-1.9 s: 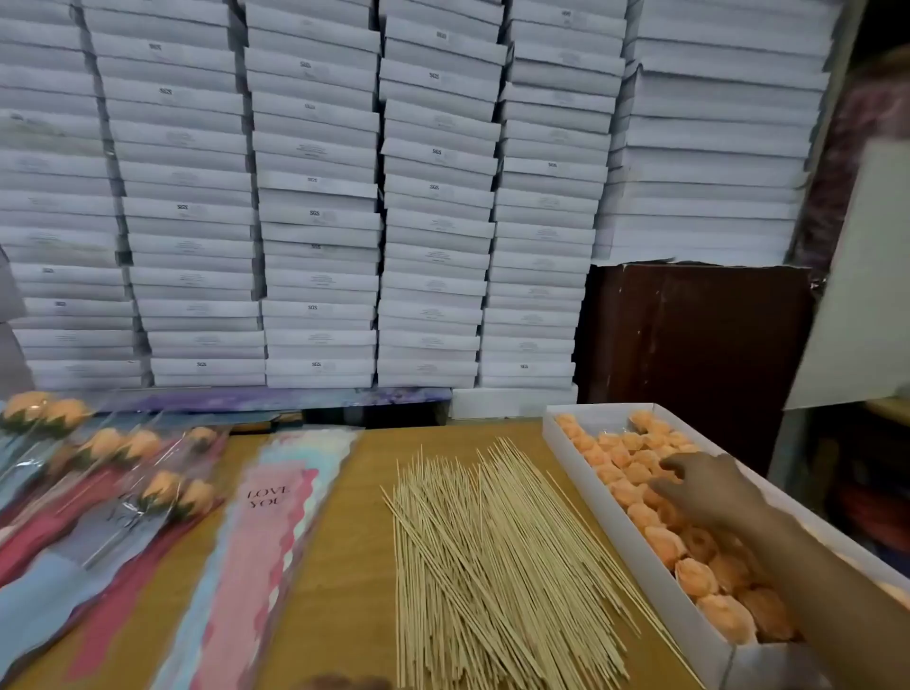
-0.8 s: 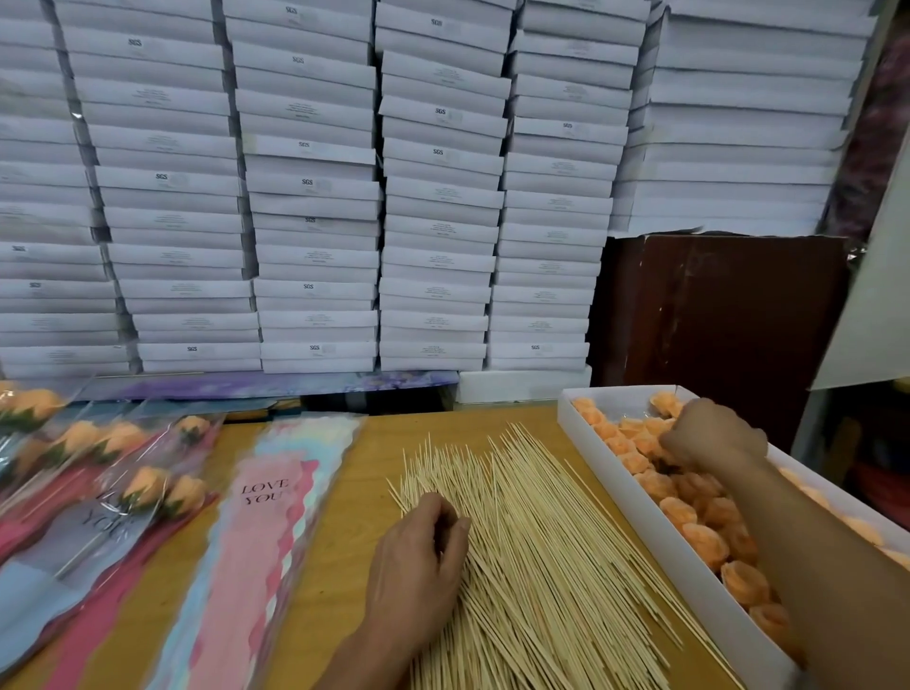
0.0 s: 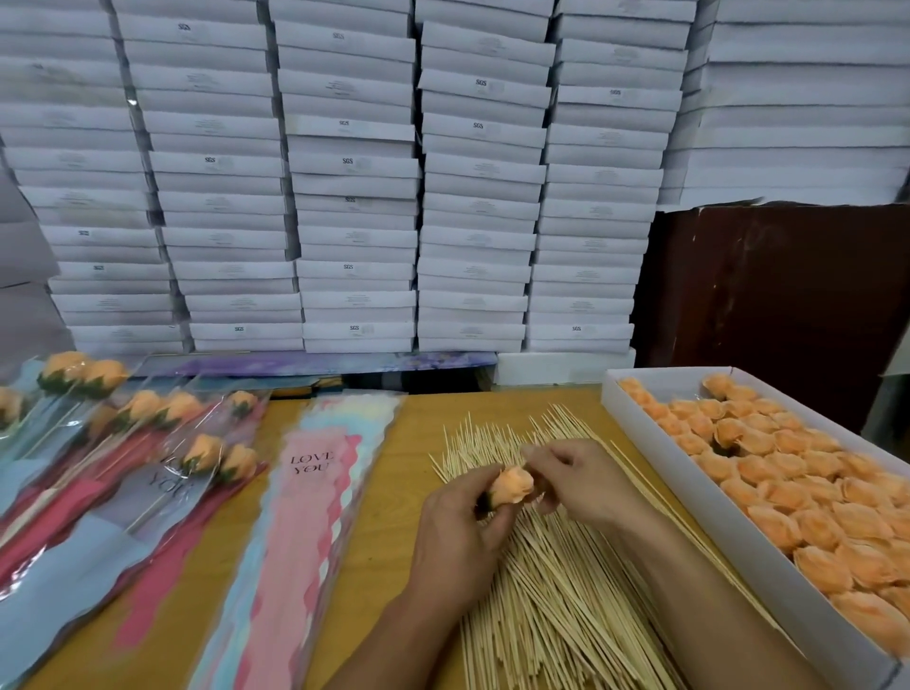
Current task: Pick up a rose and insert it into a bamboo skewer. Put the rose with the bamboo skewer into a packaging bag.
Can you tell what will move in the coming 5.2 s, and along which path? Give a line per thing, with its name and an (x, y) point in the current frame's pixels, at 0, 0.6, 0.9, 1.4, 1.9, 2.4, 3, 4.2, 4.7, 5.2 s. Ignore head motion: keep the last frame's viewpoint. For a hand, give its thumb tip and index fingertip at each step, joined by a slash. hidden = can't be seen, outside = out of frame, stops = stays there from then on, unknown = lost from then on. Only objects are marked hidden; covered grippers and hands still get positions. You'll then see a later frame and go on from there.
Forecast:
peach rose head: (510, 487) (484, 473) (465, 462) (430, 438) (411, 430) (403, 431) (403, 431) (407, 430) (416, 435) (459, 429)
bamboo skewer: hidden hidden hidden (549, 514) (529, 567) (522, 578) (522, 580) (529, 579) (533, 586) (547, 564)
left hand: (513, 502)/(514, 465) (501, 473)/(495, 489) (478, 461)/(481, 468) (426, 433)/(452, 440) (405, 424)/(436, 427) (400, 420)/(421, 431) (400, 420)/(422, 431) (410, 424)/(428, 432) (421, 435)/(434, 432) (453, 489)/(429, 473)
right hand: (520, 446)/(522, 480) (532, 498)/(546, 517) (533, 475)/(540, 486) (519, 464)/(489, 434) (472, 498)/(444, 460) (460, 502)/(427, 461) (463, 504)/(430, 458) (465, 499)/(433, 455) (461, 504)/(429, 504) (494, 478)/(469, 479)

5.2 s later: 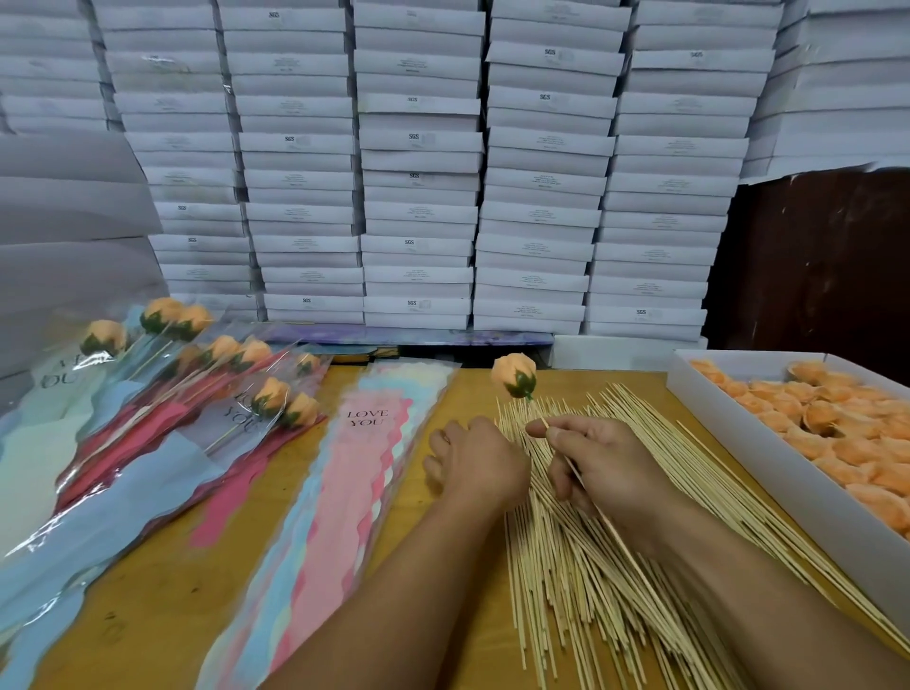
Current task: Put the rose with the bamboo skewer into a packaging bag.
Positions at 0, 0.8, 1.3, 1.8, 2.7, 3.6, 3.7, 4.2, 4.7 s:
peach rose head: (515, 376) (512, 384) (534, 378) (539, 379) (487, 363) (474, 370) (480, 365) (470, 392) (474, 395)
bamboo skewer: (603, 518) (593, 520) (576, 526) (609, 527) (602, 516) (584, 518) (589, 518) (594, 533) (598, 536)
pale pink LOVE YOU packaging bag: (340, 505) (319, 528) (347, 531) (493, 581) (547, 566) (477, 555) (483, 566) (498, 589) (494, 589)
left hand: (505, 443)/(481, 429) (373, 443)/(350, 443) (417, 416)/(414, 415) (516, 470)/(516, 461) (458, 394)/(447, 434) (453, 436)/(448, 388) (460, 442)/(458, 390) (469, 448)/(462, 418) (467, 444)/(466, 436)
right hand: (549, 427)/(523, 427) (548, 432)/(524, 431) (541, 434)/(528, 443) (549, 426)/(532, 435) (533, 444)/(512, 445) (520, 448)/(501, 449) (524, 443)/(504, 444) (509, 463)/(504, 465) (510, 460)/(504, 464)

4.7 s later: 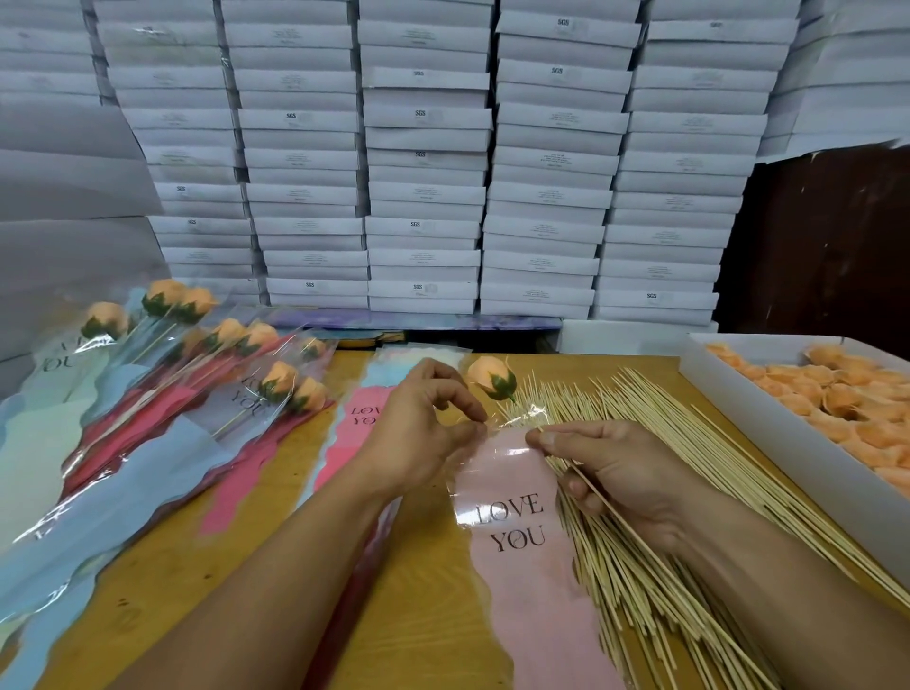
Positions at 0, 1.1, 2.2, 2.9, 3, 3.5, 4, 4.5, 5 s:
peach rose head: (492, 377) (543, 294) (546, 300) (514, 350) (528, 357) (528, 395) (521, 419) (518, 445) (512, 480)
bamboo skewer: (623, 521) (628, 434) (513, 438) (487, 514) (491, 524) (495, 556) (525, 576) (542, 600) (513, 629)
pale pink LOVE YOU packaging bag: (532, 576) (490, 611) (506, 610) (492, 587) (486, 601) (488, 609) (509, 598) (525, 603) (493, 611)
left hand: (484, 428)/(484, 420) (489, 438)/(488, 435) (503, 446)/(502, 440) (503, 442)/(501, 425) (510, 452)/(509, 437) (513, 455)/(509, 444) (500, 413)/(499, 421) stops
right hand: (530, 444)/(524, 448) (564, 333)/(548, 343) (527, 348)/(520, 355) (514, 395)/(495, 418) (536, 370)/(514, 386) (528, 390)/(520, 385) (529, 379)/(506, 408) (514, 381)/(498, 434) (518, 370)/(494, 445)

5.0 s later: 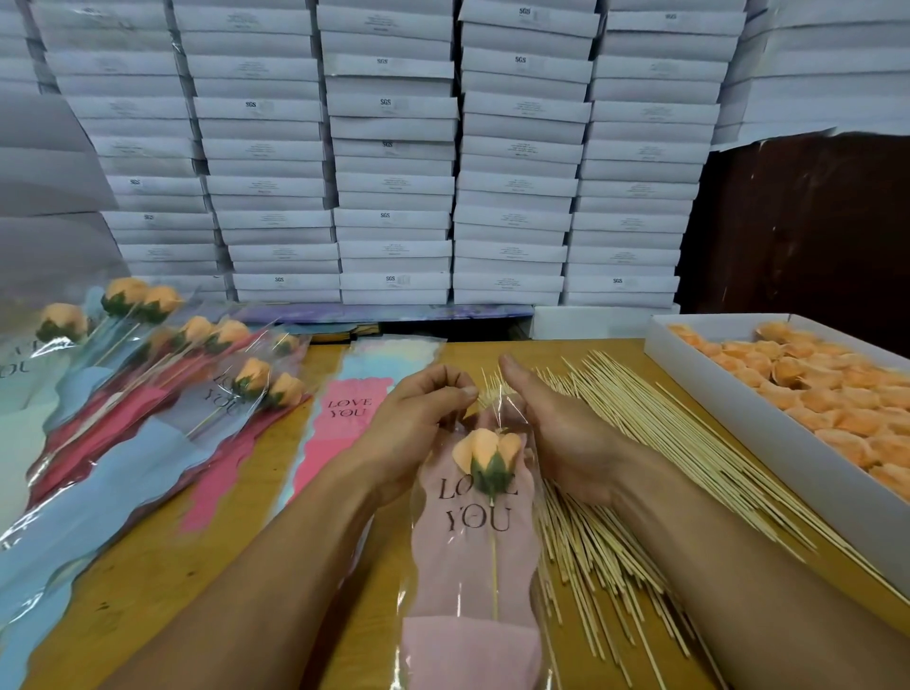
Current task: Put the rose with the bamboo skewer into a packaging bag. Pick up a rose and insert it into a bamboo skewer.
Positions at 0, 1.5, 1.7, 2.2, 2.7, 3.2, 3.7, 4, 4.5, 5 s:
peach rose head: (489, 460) (486, 376) (492, 373) (502, 329) (197, 252) (76, 275) (86, 303) (92, 294) stops
bamboo skewer: (495, 598) (493, 483) (492, 483) (465, 445) (155, 383) (14, 395) hidden hidden hidden hidden
pale pink LOVE YOU packaging bag: (476, 583) (501, 523) (495, 522) (435, 490) outside outside outside outside stops
left hand: (478, 395)/(475, 398) (423, 352)/(440, 344) (458, 369)/(428, 375) (475, 433)/(464, 410) (162, 341)/(157, 328) (26, 375)/outside (38, 409)/(45, 388) (42, 369)/(15, 365) (358, 341)/(354, 338) (504, 377)/(502, 375)
right hand: (491, 354)/(471, 428) (488, 439)/(500, 453) (491, 431)/(499, 446) (498, 385)/(489, 410) (490, 397)/(478, 412) (493, 404)/(480, 413) (489, 409)/(479, 421) (492, 412)/(482, 422) (495, 409)/(487, 418) (527, 405)/(521, 407)

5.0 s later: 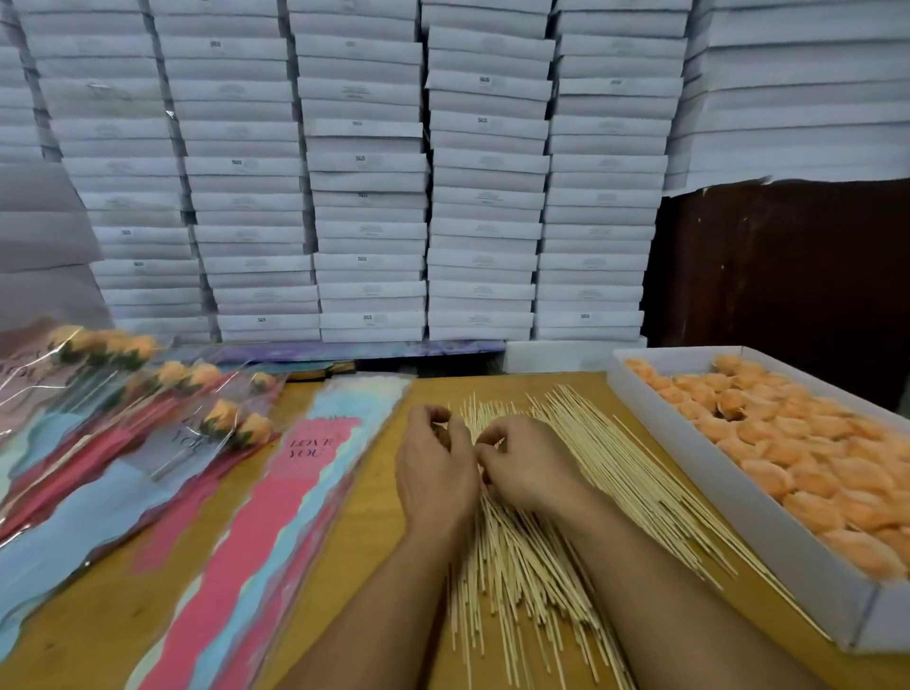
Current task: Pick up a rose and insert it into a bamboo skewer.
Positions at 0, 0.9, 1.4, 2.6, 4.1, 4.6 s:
peach rose head: hidden hidden (695, 374) (459, 401) (418, 390) (417, 391)
bamboo skewer: hidden hidden hidden (590, 536) (528, 545) (532, 546)
left hand: (451, 415)/(449, 413) (473, 421)/(474, 421) (485, 418)/(486, 419) (466, 414)/(468, 419) (424, 390)/(435, 390) (424, 390)/(433, 389)
right hand: (475, 441)/(472, 443) (696, 435)/(718, 415) (701, 375)/(705, 350) (517, 436)/(517, 445) (460, 450)/(427, 398) (462, 451)/(427, 392)

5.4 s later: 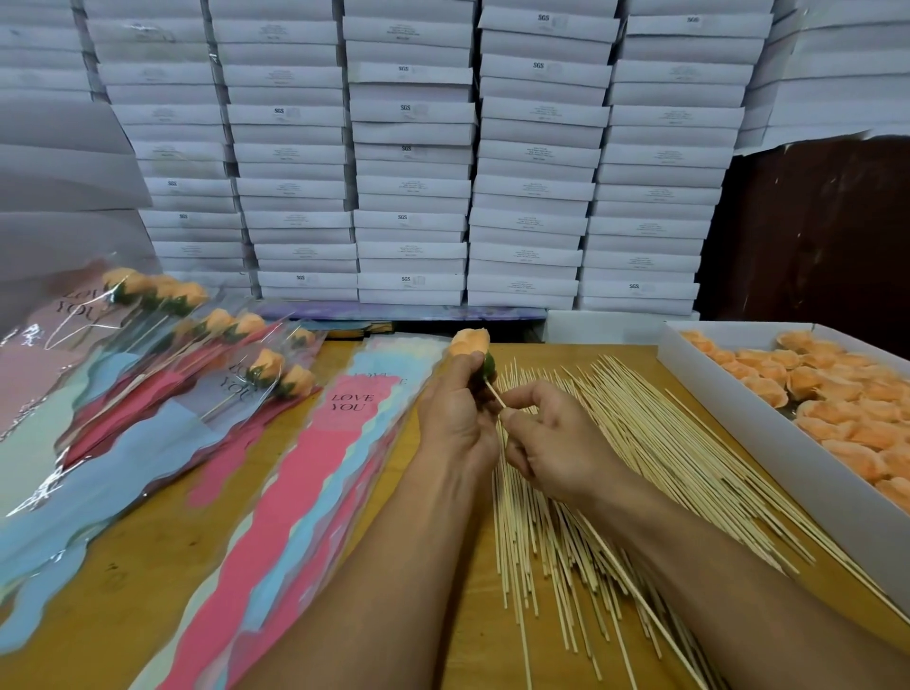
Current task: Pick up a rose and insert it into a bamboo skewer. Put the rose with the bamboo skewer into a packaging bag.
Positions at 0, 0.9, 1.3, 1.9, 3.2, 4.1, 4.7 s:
peach rose head: (472, 351) (516, 339) (512, 347) (558, 323) (567, 346) (544, 359) (535, 370)
bamboo skewer: (584, 521) (597, 502) (589, 498) (592, 493) (596, 510) (608, 518) (641, 515)
hot pink LOVE YOU packaging bag: (289, 498) (289, 498) (282, 497) (438, 516) (497, 552) (494, 578) (459, 571)
left hand: (484, 362)/(479, 360) (414, 388)/(422, 382) (342, 409)/(339, 418) (422, 382)/(418, 394) (486, 410)/(468, 371) (469, 404)/(464, 399) (471, 394)/(461, 393)
right hand: (502, 407)/(494, 407) (538, 386)/(522, 386) (532, 393)/(520, 392) (520, 375)/(535, 395) (514, 428)/(548, 409) (507, 452)/(540, 423) (553, 391)/(555, 417)

